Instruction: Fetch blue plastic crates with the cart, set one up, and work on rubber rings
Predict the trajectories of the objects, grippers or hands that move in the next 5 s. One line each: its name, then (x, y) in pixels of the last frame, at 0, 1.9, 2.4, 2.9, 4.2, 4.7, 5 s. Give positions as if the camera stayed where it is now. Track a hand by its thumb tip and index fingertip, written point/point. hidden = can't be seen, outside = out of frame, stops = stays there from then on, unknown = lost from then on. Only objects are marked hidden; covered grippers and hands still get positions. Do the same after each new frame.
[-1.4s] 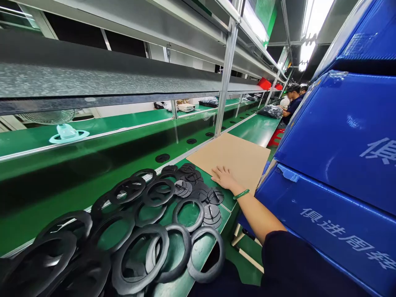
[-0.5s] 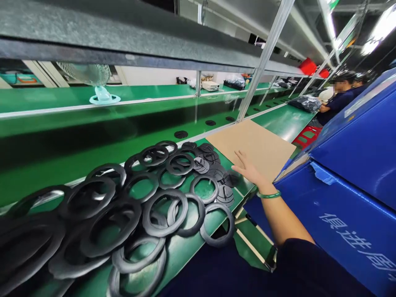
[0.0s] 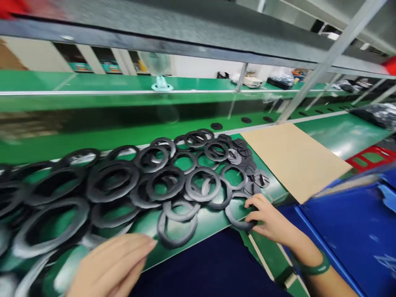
black plastic ring: (165, 184) hidden (158, 185) (171, 196) (167, 220) (183, 195) (189, 186)
right hand: (253, 223)/(246, 224) (252, 166)/(249, 167) unknown

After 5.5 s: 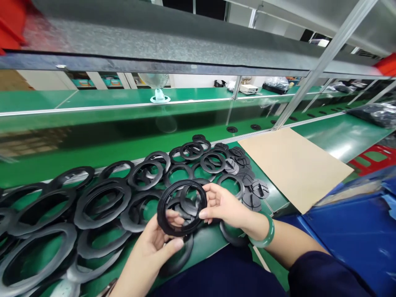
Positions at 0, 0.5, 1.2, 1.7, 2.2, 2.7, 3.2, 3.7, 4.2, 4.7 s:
black plastic ring: (182, 208) (165, 210) (149, 223) (145, 241) (158, 216) (160, 223) (156, 227) stops
black plastic disc insert: (231, 166) (229, 166) (230, 156) (225, 165) (195, 189) (184, 203) (166, 218) (161, 224) stops
left hand: (181, 232)/(175, 216) (156, 221)/(160, 221) (162, 238)/(159, 232) (156, 268)/(160, 257) (161, 229)/(159, 220) (167, 235)/(163, 223) (171, 240)/(164, 223) (172, 243)/(161, 223) stops
right hand: (198, 219)/(199, 194) (228, 165)/(229, 165) (230, 154)/(233, 157) (223, 164)/(226, 165) (200, 184)/(197, 185) (186, 198)/(185, 200) (174, 214)/(168, 214) (168, 227)/(164, 224) (168, 227)/(164, 226) (168, 226)/(170, 226)

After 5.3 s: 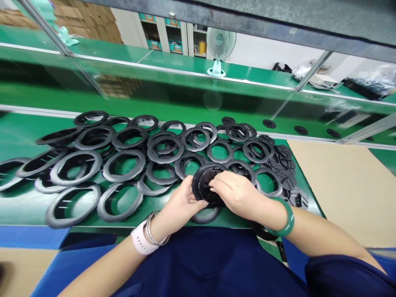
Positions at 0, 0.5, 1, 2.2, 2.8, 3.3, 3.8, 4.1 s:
black plastic ring: (210, 184) (209, 184) (209, 183) (205, 185) (168, 103) (162, 104) stops
black plastic disc insert: (210, 183) (209, 184) (209, 184) (205, 185) (168, 103) (162, 104) stops
black plastic ring: (165, 147) (165, 147) (165, 147) (165, 147) (165, 147) (164, 148) (147, 150) (158, 168)
black plastic disc insert: (228, 120) (228, 120) (228, 120) (228, 120) (228, 120) (228, 120) (207, 108) (195, 102)
left hand: (211, 202)/(203, 184) (209, 201)/(202, 186) (209, 200)/(197, 177) (200, 181)/(199, 172) (176, 108)/(172, 101) (178, 164)/(176, 157) (116, 147)/(134, 151) (139, 163)/(151, 159)
right hand: (214, 188)/(212, 188) (214, 188)/(206, 176) (218, 173)/(217, 156) (211, 184)/(211, 164) (267, 165)/(261, 160) (225, 119)/(222, 121) unknown

